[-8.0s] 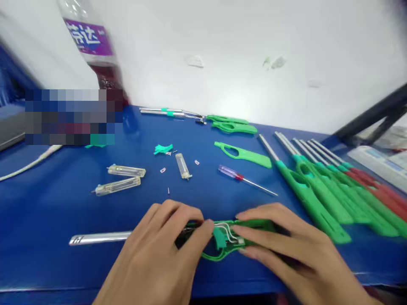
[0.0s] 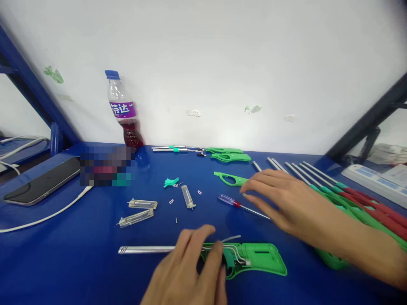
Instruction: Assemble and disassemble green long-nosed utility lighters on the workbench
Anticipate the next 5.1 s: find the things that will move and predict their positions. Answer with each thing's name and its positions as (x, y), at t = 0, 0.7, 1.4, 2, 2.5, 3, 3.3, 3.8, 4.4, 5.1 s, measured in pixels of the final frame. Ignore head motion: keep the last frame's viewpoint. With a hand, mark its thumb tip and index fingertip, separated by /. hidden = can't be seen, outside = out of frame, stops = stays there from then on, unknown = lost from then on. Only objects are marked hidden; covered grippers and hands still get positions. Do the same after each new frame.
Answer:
green long-nosed lighter body: (219, 257) (220, 257) (220, 257) (220, 257) (220, 257) (220, 257) (220, 257) (230, 258) (232, 258) (233, 258)
clear plastic fuel tank: (188, 197) (185, 198) (239, 221) (235, 222) (234, 225) (237, 245) (243, 228) (259, 223) (257, 231) (258, 233)
tiny white clip: (171, 201) (171, 201) (192, 208) (219, 217) (222, 223) hidden hidden hidden hidden hidden
left hand: (209, 258)/(221, 241) (166, 202)/(172, 194) (169, 202)/(173, 207) (212, 215)/(225, 218) (217, 216)/(221, 229) (230, 233)/(209, 270) (222, 219)/(226, 209) (230, 238)/(238, 228) (228, 235)/(239, 239) (230, 235)/(239, 241)
right hand: (248, 197)/(242, 195) (202, 198)/(188, 207) (233, 226)/(225, 218) (231, 229)/(220, 216) (232, 231)/(223, 222) (248, 239)/(226, 229) (246, 223)/(230, 214) (258, 231)/(248, 223) (256, 239)/(247, 229) (256, 246)/(249, 233)

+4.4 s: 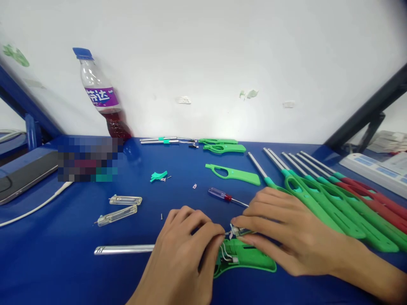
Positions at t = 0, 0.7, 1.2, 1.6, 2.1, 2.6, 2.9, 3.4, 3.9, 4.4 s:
left hand: (214, 233)/(226, 237) (215, 233)/(225, 240) (215, 232)/(224, 237) (210, 235)/(225, 242) (213, 233)/(225, 241) (208, 235)/(224, 241) (206, 236)/(225, 243) (214, 229)/(223, 233) (215, 234)/(225, 244) (216, 236)/(226, 244)

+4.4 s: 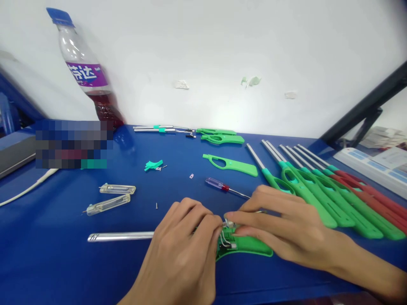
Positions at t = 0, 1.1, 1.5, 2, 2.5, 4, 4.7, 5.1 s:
green long-nosed lighter body: (217, 243) (216, 243) (218, 243) (220, 244) (219, 243) (221, 239) stops
clear plastic fuel tank: (235, 224) (235, 221) (238, 222) (241, 222) (239, 219) (248, 233) (249, 235) (245, 232)
left hand: (213, 226)/(223, 232) (210, 219)/(221, 229) (204, 228)/(224, 226) (206, 226)/(225, 227) (211, 218)/(223, 226) (212, 240)/(214, 238) (220, 244)/(222, 238) (215, 240)/(218, 226)
right hand: (242, 230)/(231, 219) (239, 225)/(232, 215) (241, 229)/(233, 217) (240, 228)/(232, 218) (238, 224)/(232, 216) (245, 244)/(240, 234) (248, 245)/(249, 240) (247, 242)/(237, 230)

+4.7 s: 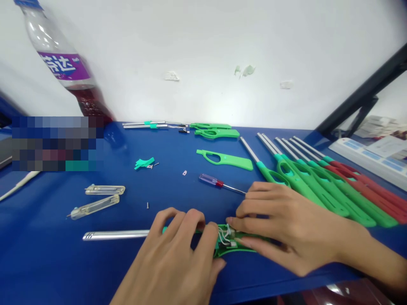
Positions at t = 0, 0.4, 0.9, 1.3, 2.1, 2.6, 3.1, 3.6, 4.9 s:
green long-nosed lighter body: (213, 238) (212, 235) (212, 235) (212, 236) (191, 243) (188, 241) (193, 241) stops
green lighter cover half: (226, 159) (226, 159) (226, 159) (226, 159) (226, 155) (213, 239) stops
left hand: (213, 242)/(215, 236) (207, 239)/(211, 224) (208, 241)/(219, 236) (213, 245)/(219, 236) (156, 219)/(183, 198) (168, 231)/(181, 226) (165, 230)/(179, 230) (165, 231)/(177, 229) unknown
right hand: (242, 241)/(243, 236) (241, 238)/(231, 227) (240, 236)/(226, 221) (244, 246)/(230, 227) (242, 165)/(222, 152) (249, 252)/(215, 227) (246, 254)/(215, 229) (252, 257)/(217, 232) (237, 244)/(218, 233)

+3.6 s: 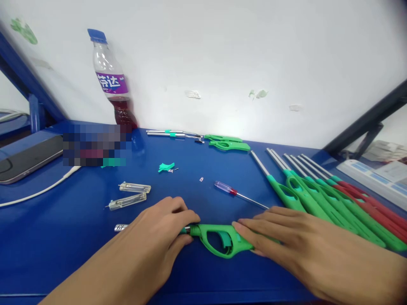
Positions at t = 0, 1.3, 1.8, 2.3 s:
right hand: (271, 253)/(236, 233) (255, 244)/(235, 235) (254, 236)/(236, 244) (251, 240)/(236, 232)

